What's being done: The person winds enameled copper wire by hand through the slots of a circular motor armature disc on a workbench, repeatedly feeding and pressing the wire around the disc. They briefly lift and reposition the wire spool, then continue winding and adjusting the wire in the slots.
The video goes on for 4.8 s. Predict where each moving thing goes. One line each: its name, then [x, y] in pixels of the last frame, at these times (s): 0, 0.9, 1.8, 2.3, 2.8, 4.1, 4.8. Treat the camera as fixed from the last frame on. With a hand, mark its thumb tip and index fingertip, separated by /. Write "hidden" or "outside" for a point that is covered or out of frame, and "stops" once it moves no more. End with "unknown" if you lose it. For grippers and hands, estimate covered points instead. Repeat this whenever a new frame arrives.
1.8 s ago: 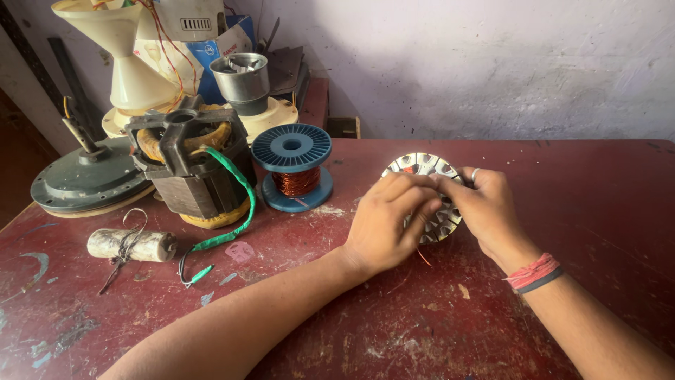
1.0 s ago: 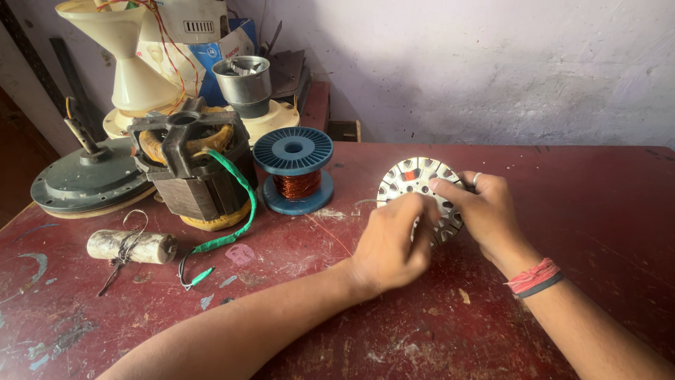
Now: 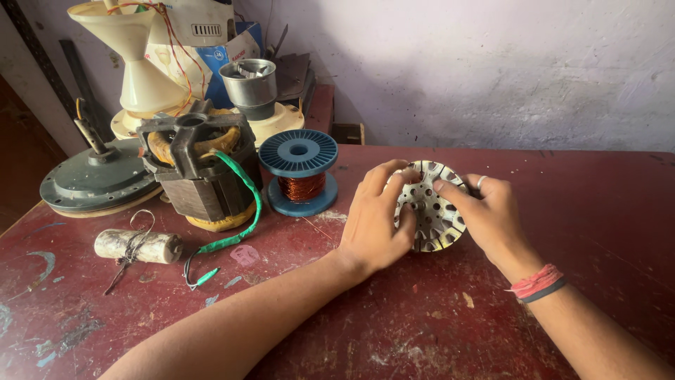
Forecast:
circular slotted armature disc: [426, 206] [439, 210] stops
strand of copper wire: [406, 174] [447, 197] [424, 249] [447, 213] [475, 183] [337, 231] [339, 245]
left hand: [405, 212]/[416, 176] [422, 224]/[450, 191] [426, 224]/[453, 198] [424, 224]/[452, 196] [434, 215]/[436, 171] [450, 245]/[430, 256] [480, 306]/[452, 300]
right hand: [441, 186]/[441, 194] [466, 207]/[460, 202] [488, 183]/[481, 184] [487, 183]/[479, 178] [478, 186]/[467, 176] [487, 178]/[476, 175] [460, 192]/[462, 167]

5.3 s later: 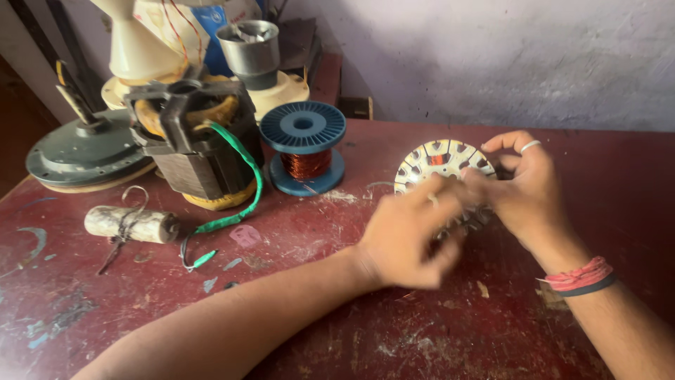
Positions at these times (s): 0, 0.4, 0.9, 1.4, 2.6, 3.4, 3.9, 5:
circular slotted armature disc: [444, 185] [443, 193] [429, 220] [425, 225] [418, 238] [429, 227] [430, 213] [430, 213]
blue spool of copper wire: [305, 149] [305, 149] [305, 149] [305, 149] [305, 149] [305, 149] [305, 149] [317, 274]
strand of copper wire: [333, 234] [325, 241] [372, 221] [371, 231] [384, 263] hidden hidden [406, 278]
left hand: [452, 242]/[473, 198] [386, 181]/[396, 177] [363, 207]/[376, 218] [386, 262]/[386, 231] [387, 275]/[392, 278] [288, 215]/[283, 196] [325, 205]/[322, 166] [283, 254]/[303, 207]
right hand: [466, 173]/[483, 150] [464, 191]/[493, 171] [441, 233]/[467, 219] [435, 236]/[455, 220] [427, 241]/[431, 247] [448, 232]/[454, 220] [462, 218]/[475, 199] [408, 309]/[393, 318]

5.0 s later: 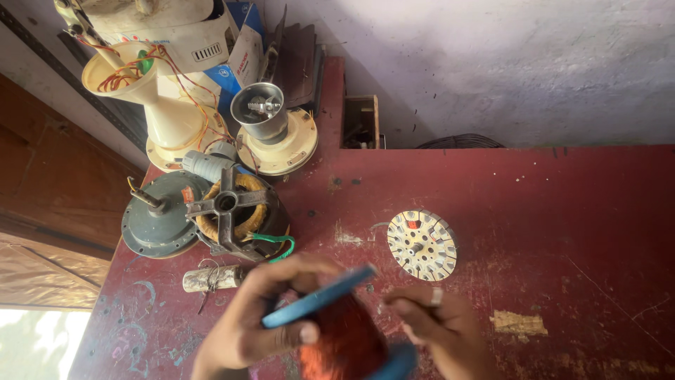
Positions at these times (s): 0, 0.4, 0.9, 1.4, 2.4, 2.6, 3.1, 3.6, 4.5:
blue spool of copper wire: [337, 332] [216, 293] [208, 295] [332, 183] [320, 217] stops
strand of copper wire: [406, 287] [466, 327] [484, 290] [481, 348] [437, 305] [434, 307] [430, 288] [420, 325] [449, 290]
left hand: [315, 334]/[324, 281] [181, 277]/[176, 217] [218, 267]/[180, 212] [343, 200]/[299, 163] [393, 255]/[384, 240] [426, 278]/[415, 269] [425, 294]/[430, 304] [402, 379]/[407, 376] [440, 312]/[445, 318]
right hand: [406, 314]/[396, 316] [578, 329]/[567, 330] [624, 342]/[614, 343] outside [406, 356]/[405, 365] [476, 291]/[470, 288] [438, 268]/[436, 246] [436, 266]/[441, 250] [441, 269]/[444, 259]

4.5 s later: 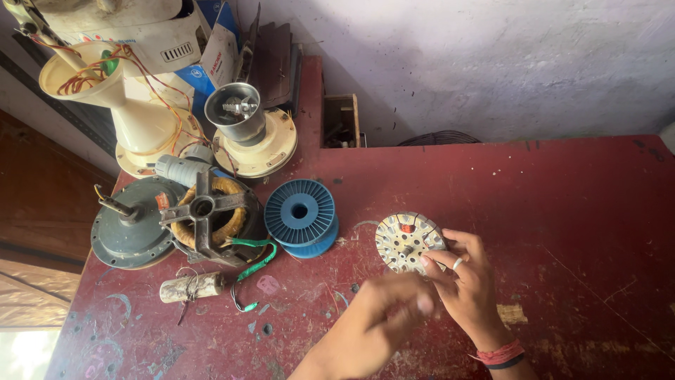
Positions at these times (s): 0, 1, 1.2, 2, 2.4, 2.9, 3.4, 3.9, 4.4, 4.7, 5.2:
strand of copper wire: [432, 285] [438, 243] [436, 239] [404, 256] [317, 284] [307, 287] [309, 301] [347, 328] [374, 292] [389, 271] [415, 237]
left hand: [425, 307]/[430, 313] [420, 264]/[426, 250] [407, 252]/[416, 249] [398, 257]/[407, 263] [376, 294]/[381, 297] [358, 327]/[367, 318] [354, 337]/[367, 327] [319, 346]/[334, 339] outside [207, 287]/[197, 267] [415, 236]/[416, 241]
right hand: [424, 264]/[427, 254] [459, 242]/[456, 240] [454, 240]/[453, 238] [446, 234]/[442, 235] [445, 240]/[437, 237] [438, 253]/[445, 231] [434, 249]/[449, 227] [428, 248]/[448, 229] [426, 242]/[444, 227] stops

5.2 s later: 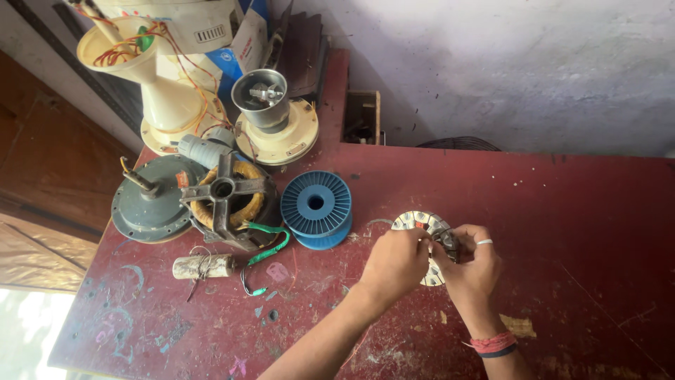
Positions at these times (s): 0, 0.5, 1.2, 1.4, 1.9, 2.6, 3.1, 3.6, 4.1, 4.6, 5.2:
strand of copper wire: [426, 241] [360, 272] hidden hidden hidden [410, 259] [304, 304] hidden hidden hidden hidden
left hand: [427, 239]/[427, 244] [344, 272]/[351, 270] [175, 306]/[181, 298] [140, 310]/[142, 300] [231, 267]/[224, 253] [394, 266]/[402, 264] [279, 307]/[292, 303] [173, 321]/[174, 312] [146, 318]/[147, 315] [233, 306]/[228, 294] [257, 315]/[263, 292]

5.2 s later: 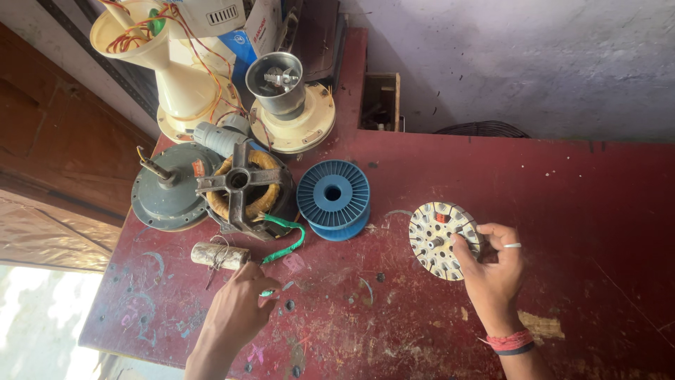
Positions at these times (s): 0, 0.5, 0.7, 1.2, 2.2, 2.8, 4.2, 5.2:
strand of copper wire: hidden hidden hidden hidden [421, 301] [454, 244] [462, 236] [434, 246]
left hand: [273, 302]/[280, 280] [231, 249]/[244, 252] [227, 310]/[239, 305] [295, 320]/[306, 264] [405, 309]/[415, 310] [448, 258]/[455, 251] [449, 234]/[447, 236] [417, 255]/[430, 247]
right hand: [459, 238]/[479, 227] [460, 239]/[481, 230] [461, 242]/[482, 232] [459, 237]/[478, 226] [450, 241]/[467, 229] [449, 259]/[449, 246] [480, 241]/[479, 229] [448, 252]/[455, 239]

